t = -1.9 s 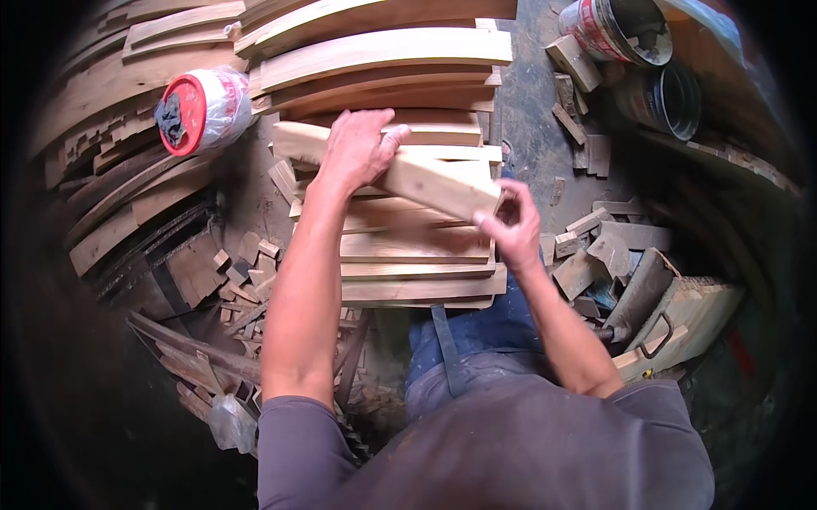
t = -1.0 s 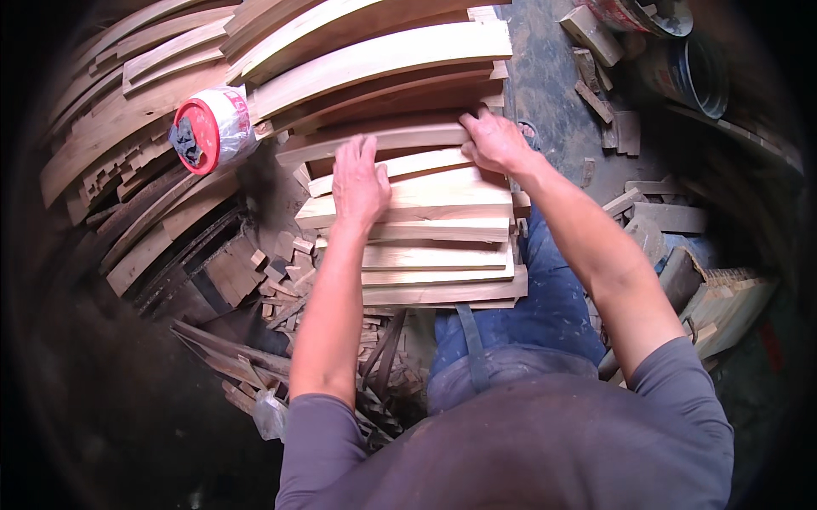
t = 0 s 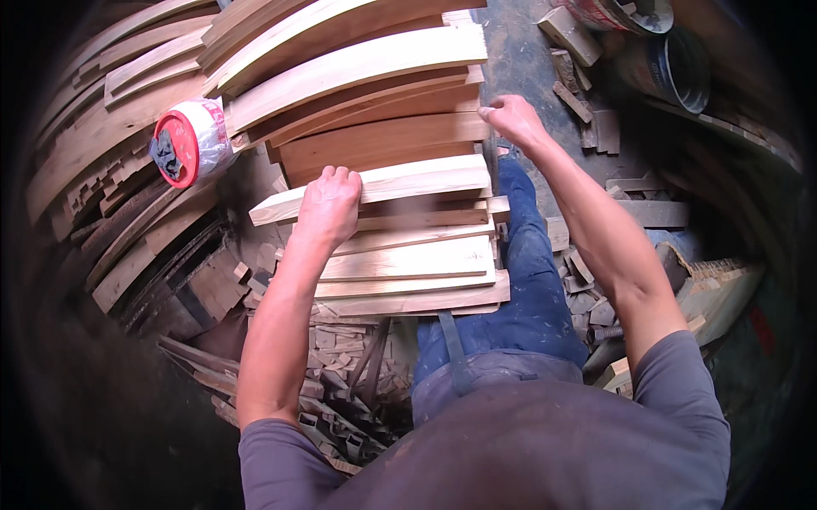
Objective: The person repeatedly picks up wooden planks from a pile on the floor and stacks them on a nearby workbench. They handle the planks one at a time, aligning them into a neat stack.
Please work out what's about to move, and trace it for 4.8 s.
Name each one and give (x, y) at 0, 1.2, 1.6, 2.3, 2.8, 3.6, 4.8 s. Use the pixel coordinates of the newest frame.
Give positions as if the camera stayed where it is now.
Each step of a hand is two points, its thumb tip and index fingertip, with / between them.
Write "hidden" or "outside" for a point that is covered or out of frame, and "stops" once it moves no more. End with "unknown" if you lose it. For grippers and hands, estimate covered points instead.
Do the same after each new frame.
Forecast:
narrow pale wooden plank: (370, 186) (376, 230) (385, 250) (385, 250) (385, 250) hidden hidden
pale wooden plank: (383, 140) (380, 184) (384, 204) (383, 221) (363, 227) hidden hidden
wide pale wooden board: hidden (380, 155) (380, 155) (374, 169) (365, 193) (393, 246) (393, 250)
knotty wooden plank: hidden hidden hidden hidden hidden (347, 105) (320, 124)
left hand: (344, 200)/(348, 191) (362, 209)/(344, 187) (393, 174)/(377, 193) (407, 212)/(390, 206) (354, 225)/(329, 194) (395, 245)/(374, 213) (402, 234)/(373, 206)
right hand: (477, 113)/(491, 113) (493, 232)/(474, 219) (514, 217)/(493, 206) (478, 156)/(472, 136) (440, 221)/(436, 214) (499, 177)/(496, 128) (459, 91)/(457, 64)

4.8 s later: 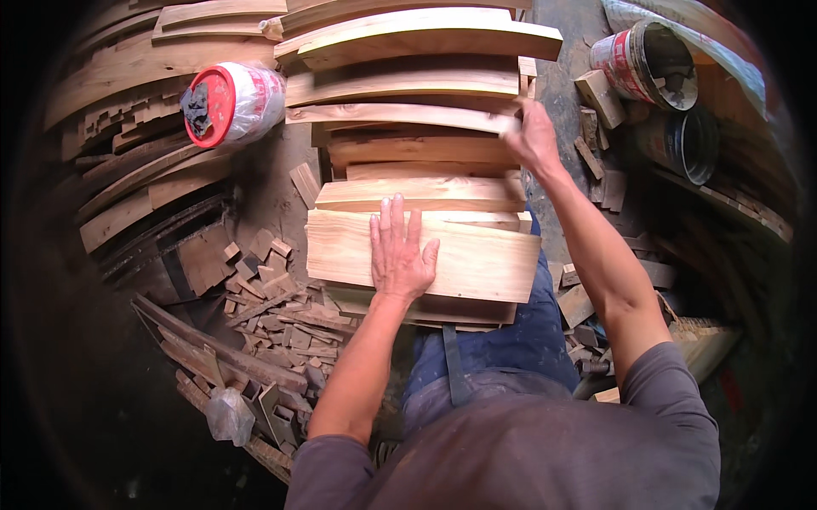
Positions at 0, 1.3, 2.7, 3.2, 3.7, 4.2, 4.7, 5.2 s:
knotty wooden plank: (402, 119) (417, 200) stops
narrow pale wooden plank: hidden (425, 115) (414, 163) (414, 163) (414, 163) (414, 163) hidden hidden
broad grained wooden plank: hidden hidden (417, 121) (437, 140) (497, 154) (620, 202) (423, 159) (423, 159)
thick pale wooden plank: (428, 43) (428, 43) (428, 43) (428, 43) (428, 43) (428, 43) (428, 43) (407, 67)
right hand: (510, 126)/(514, 103) (512, 104)/(512, 105) (508, 126)/(508, 127) (512, 153)/(511, 150) (568, 203)/(562, 198) (660, 290)/(661, 268) (549, 164)/(550, 144) (528, 98)/(523, 81)

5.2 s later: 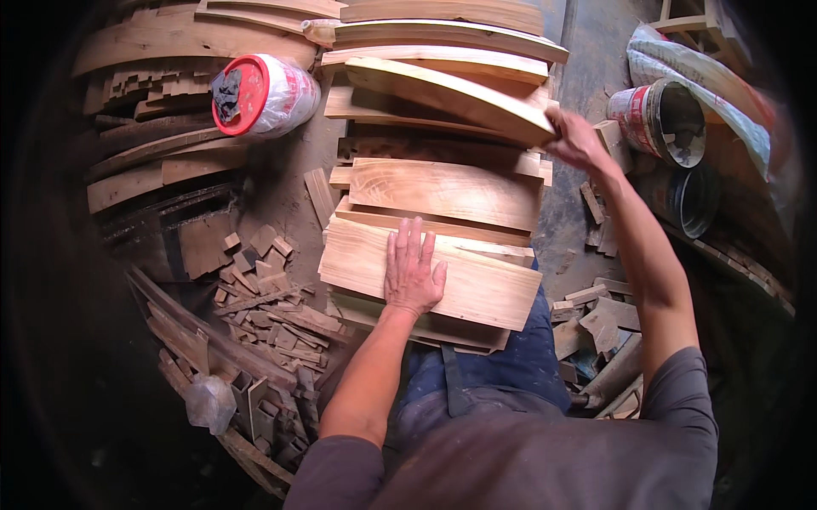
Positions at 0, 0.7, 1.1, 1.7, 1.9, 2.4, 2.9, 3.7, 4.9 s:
wide pale wooden board: (429, 272) (429, 270) (430, 268) (439, 270) (436, 269) (436, 281) (437, 279) (414, 301) hidden
thick pale wooden plank: (449, 98) (437, 200) (437, 200) (437, 200) (437, 200) hidden hidden hidden hidden
wide cracked wooden board: (408, 112) (408, 112) (436, 103) (432, 116) (436, 152) (425, 192) (409, 192) (409, 192) hidden
long yellowish wooden plank: hidden hidden hidden hidden (467, 111) (467, 111) (448, 118) (424, 293) (533, 488)
left hand: (444, 266)/(430, 231) (441, 270)/(428, 235) (443, 266)/(431, 232) (440, 267)/(427, 234) (436, 267)/(425, 231) (421, 260)/(407, 238) (433, 258)/(425, 226) (391, 238)/(381, 223) (453, 461)/(471, 466)
right hand: (551, 145)/(548, 128) (533, 160)/(534, 147) (530, 132)/(539, 129) (506, 152)/(519, 159) (500, 213)/(514, 196) (537, 235)/(527, 223) (535, 138)/(548, 117) (453, 320)/(452, 322) (544, 468)/(539, 452)

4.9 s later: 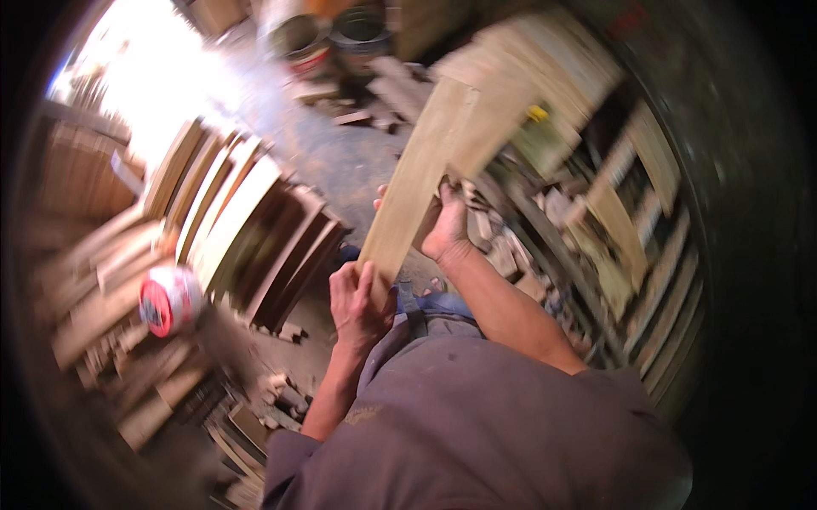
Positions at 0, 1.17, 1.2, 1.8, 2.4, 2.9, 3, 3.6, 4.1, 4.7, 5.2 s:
long yellowish wooden plank: (415, 178) (649, 297) (652, 291) (651, 190) (637, 168) (643, 172) (643, 172) (643, 172) hidden hidden hidden
left hand: (388, 294)/(370, 264) (572, 255)/(573, 238) (572, 252)/(572, 235) (557, 245)/(549, 229) (565, 247)/(559, 237) (576, 239)/(567, 221) (582, 239)/(572, 223) (468, 264)/(465, 245) (295, 261)/(277, 260) (249, 246)/(242, 284) (250, 237)/(240, 279)
right hand: (446, 176)/(397, 177) (654, 306)/(646, 291) (657, 299)/(649, 286) (639, 196)/(648, 181) (636, 180)/(639, 166) (613, 238)/(610, 219) (615, 240)/(612, 221) (586, 237)/(584, 216) (441, 173)/(423, 153) (226, 122)/(214, 128) (205, 136)/(189, 144)

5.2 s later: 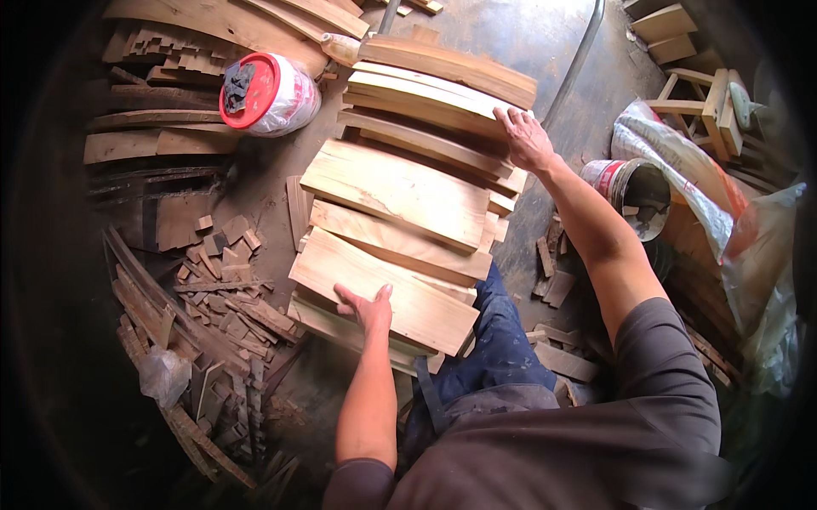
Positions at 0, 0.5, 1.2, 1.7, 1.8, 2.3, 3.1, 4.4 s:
wide pale wooden board: (383, 292) (385, 287) (392, 284) (391, 280) (392, 279) (391, 284) (410, 278) (410, 278)
thin wooden strip: (431, 97) (406, 163) (418, 201) (418, 201) (418, 201) (418, 201) (418, 201) hidden
narrow wooden slat: (440, 84) (440, 84) (423, 68) (431, 85) (420, 116) (406, 218) stops
pale wooden plank: hidden (430, 117) (430, 117) (430, 117) (431, 117) (435, 118) (433, 138) (451, 174)
narrow knotty wooden slat: hidden hidden hidden hidden hidden hidden (467, 91) (457, 131)
left hand: (386, 290)/(334, 290) (386, 285)/(336, 286) (397, 285)/(344, 289) (398, 283)/(347, 288) (400, 280)/(349, 285) (369, 282)/(331, 288) (460, 109)/(445, 89) (437, 160)/(449, 125)
right hand: (516, 140)/(499, 111) (496, 216)/(477, 197) (481, 104)/(491, 82) (487, 122)/(486, 115) (492, 162)/(482, 150) (527, 137)/(540, 124) (483, 199)/(485, 178) (492, 191)/(506, 172)

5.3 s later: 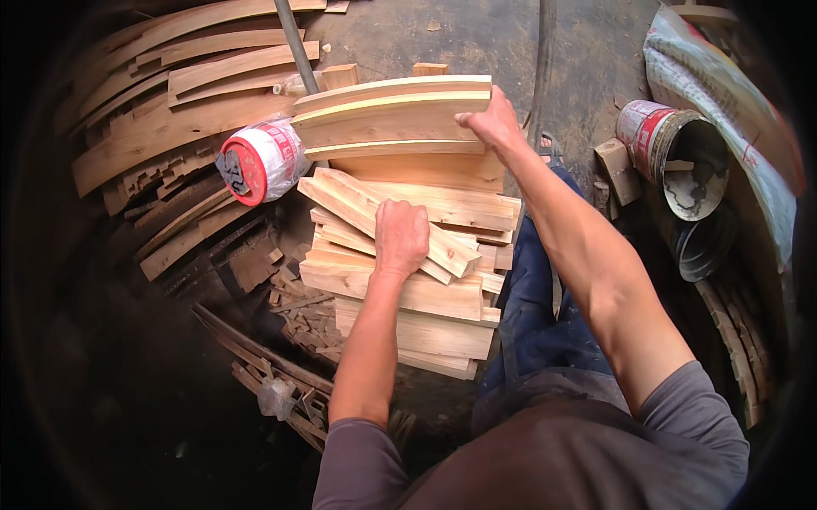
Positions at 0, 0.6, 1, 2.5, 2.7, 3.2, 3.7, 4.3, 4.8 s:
narrow knotty wooden slat: (393, 223) (405, 205) hidden hidden hidden hidden hidden hidden hidden
broad pale wooden board: (393, 112) (381, 146) (369, 170) (362, 183) (363, 185) (361, 171) (365, 143) stops
tan wooden plank: hidden hidden (471, 163) (444, 160) (441, 161) (437, 158) (555, 23) (399, 302) (402, 376)
left hand: (424, 214)/(422, 214) (405, 160)/(387, 136) (420, 135)/(418, 125) (412, 174)/(410, 158) (413, 175)/(410, 157) (422, 177)/(418, 163) (442, 175)/(425, 152) (403, 289)/(432, 270) (390, 361)/(411, 345)
right hand: (460, 114)/(483, 93) (483, 206)/(465, 169) (456, 248)/(434, 226) (495, 177)/(503, 159) (463, 150)/(467, 129) (438, 133)/(439, 113) unknown

